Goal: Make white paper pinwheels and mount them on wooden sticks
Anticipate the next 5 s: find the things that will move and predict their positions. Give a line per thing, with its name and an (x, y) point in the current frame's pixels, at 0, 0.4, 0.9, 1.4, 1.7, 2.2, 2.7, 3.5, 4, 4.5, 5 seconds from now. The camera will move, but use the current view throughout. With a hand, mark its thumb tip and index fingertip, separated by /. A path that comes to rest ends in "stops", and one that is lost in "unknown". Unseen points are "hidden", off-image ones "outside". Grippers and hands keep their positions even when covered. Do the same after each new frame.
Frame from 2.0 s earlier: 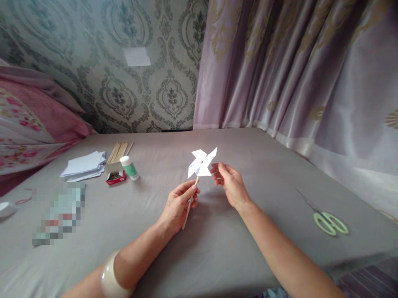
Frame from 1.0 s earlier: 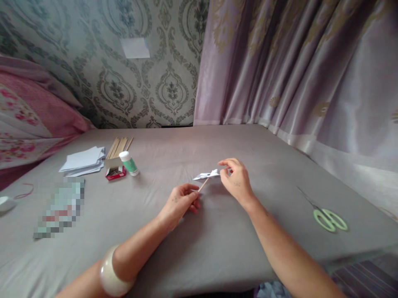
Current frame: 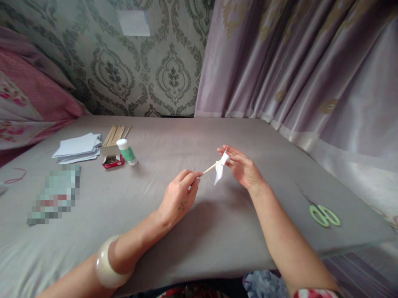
white paper pinwheel: (221, 165) (225, 166) (221, 184) (211, 187) (208, 190) (235, 164) (243, 167) (240, 165) (235, 159) (217, 153) (209, 153)
wooden stick: (201, 175) (204, 176) (205, 178) (190, 172) (190, 170) (203, 177) (212, 181) (212, 183) (210, 180) (198, 183) (189, 190)
left hand: (200, 181)/(207, 176) (203, 185)/(209, 178) (205, 184)/(208, 180) (197, 173)/(194, 171) (196, 171)/(193, 169) (207, 181)/(207, 177) (213, 188)/(215, 185) (214, 189)/(218, 184) (211, 188)/(214, 184) (207, 179)/(205, 178) (209, 160)/(206, 160)
right hand: (229, 153)/(222, 149) (226, 167)/(220, 151) (226, 164)/(223, 159) (212, 183)/(218, 183) (210, 193)/(209, 187) (234, 169)/(234, 167) (238, 166)/(239, 168) (235, 162)/(236, 167) (231, 163)/(232, 161) (217, 156)/(216, 154) (208, 154)/(208, 153)

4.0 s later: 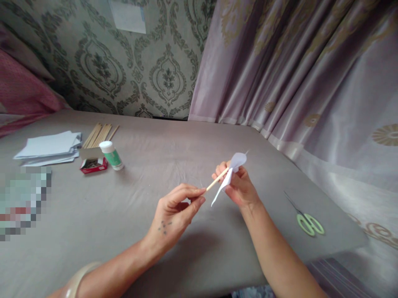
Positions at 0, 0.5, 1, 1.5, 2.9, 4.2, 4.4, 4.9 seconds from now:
white paper pinwheel: (231, 171) (212, 162) (204, 162) (196, 167) (190, 171) stops
wooden stick: (205, 191) (191, 193) (181, 202) (172, 208) (173, 197) stops
left hand: (205, 201)/(208, 195) (201, 189)/(198, 187) (204, 170)/(200, 169) (201, 168)/(197, 171) (188, 173)/(188, 175) stops
right hand: (227, 174)/(228, 172) (212, 165)/(211, 162) (202, 163)/(202, 161) (194, 165)/(196, 164) (189, 184)/(192, 180) (189, 180)/(190, 174) stops

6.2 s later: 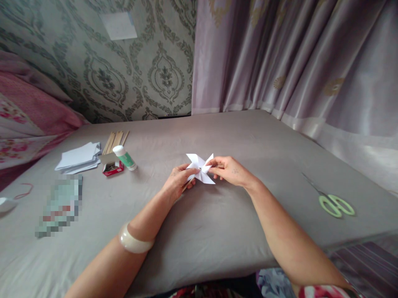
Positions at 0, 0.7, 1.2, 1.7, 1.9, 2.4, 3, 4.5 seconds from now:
white paper pinwheel: (201, 168) (201, 169) (204, 171) (202, 170) (201, 169) (199, 167) (198, 168) (196, 162)
wooden stick: (185, 187) (186, 189) (189, 196) hidden hidden hidden hidden (176, 202)
left hand: (200, 171)/(200, 169) (202, 171)/(200, 170) (207, 173)/(205, 175) (204, 173)/(203, 175) (202, 173)/(203, 174) (205, 175)/(204, 176) (202, 174)/(203, 175) (198, 165)/(195, 168)
right hand: (207, 171)/(205, 169) (207, 168)/(205, 164) (209, 160)/(206, 161) (205, 165)/(202, 164) (206, 168)/(200, 166) (209, 168)/(194, 164) (204, 171)/(194, 171) (200, 170)/(201, 166)

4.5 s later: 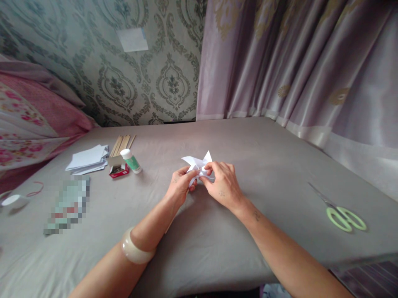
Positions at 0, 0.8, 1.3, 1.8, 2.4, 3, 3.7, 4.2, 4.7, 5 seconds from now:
white paper pinwheel: (200, 167) (182, 156) (176, 152) (203, 125) (221, 134) (220, 135) (216, 134) (222, 136) (220, 137) (201, 131)
wooden stick: (178, 207) (179, 196) (177, 191) (200, 160) (206, 164) (205, 164) (203, 164) (205, 166) (204, 166) (198, 163)
left hand: (202, 170)/(199, 174) (180, 155)/(182, 158) (170, 151)/(175, 153) (206, 170)/(205, 171) (208, 172)/(209, 174) (206, 172)/(207, 174) (204, 171)/(205, 172) (205, 172)/(207, 174) (204, 172)/(206, 173) (203, 170)/(201, 170)
right hand: (203, 175)/(205, 172) (201, 172)/(205, 171) (180, 206)/(181, 216) (196, 174)/(195, 181) (236, 155)/(242, 136) (235, 161)/(232, 146) (227, 166)/(222, 165) (240, 160)/(246, 137) (234, 165)/(228, 149) (203, 189)/(202, 193)

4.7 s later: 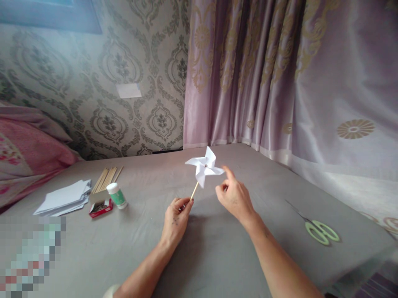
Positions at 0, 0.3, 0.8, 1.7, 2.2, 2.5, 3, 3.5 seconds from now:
white paper pinwheel: (205, 166) (188, 161) (165, 165) (231, 148) (233, 148) (235, 149) (237, 149) hidden
wooden stick: (193, 195) (187, 191) (177, 190) (242, 164) (244, 162) (245, 161) (247, 159) hidden
left hand: (194, 200)/(195, 201) (192, 198)/(191, 199) (186, 194)/(186, 197) (191, 199)/(188, 198) stops
right hand: (219, 190)/(213, 176) (193, 219)/(193, 224) (187, 209)/(186, 208) (245, 173)/(246, 173) unknown

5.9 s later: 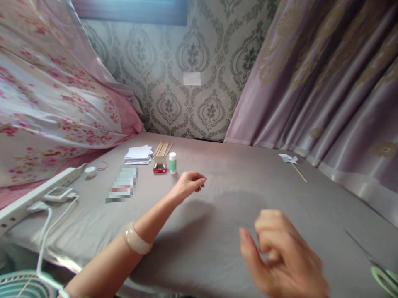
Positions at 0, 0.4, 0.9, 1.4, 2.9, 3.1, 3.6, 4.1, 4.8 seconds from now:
white paper square: (138, 152) (138, 152) (138, 152) (143, 150) (132, 124) (146, 120) (214, 153) (243, 179) (243, 176)
left hand: (207, 180)/(206, 182) (170, 162)/(166, 167) (130, 154)/(131, 154) (148, 155)/(145, 154) (123, 129)/(124, 130) (137, 125)/(140, 132) (196, 151)/(194, 160) (226, 174)/(230, 174) (240, 184)/(236, 183)
right hand: (243, 233)/(249, 246) (220, 200)/(219, 203) (219, 198)/(223, 202) (218, 197)/(221, 203) (217, 196)/(220, 203) (218, 195)/(221, 201) (234, 182)/(235, 189) (256, 173)/(244, 182) (248, 178)/(245, 184)

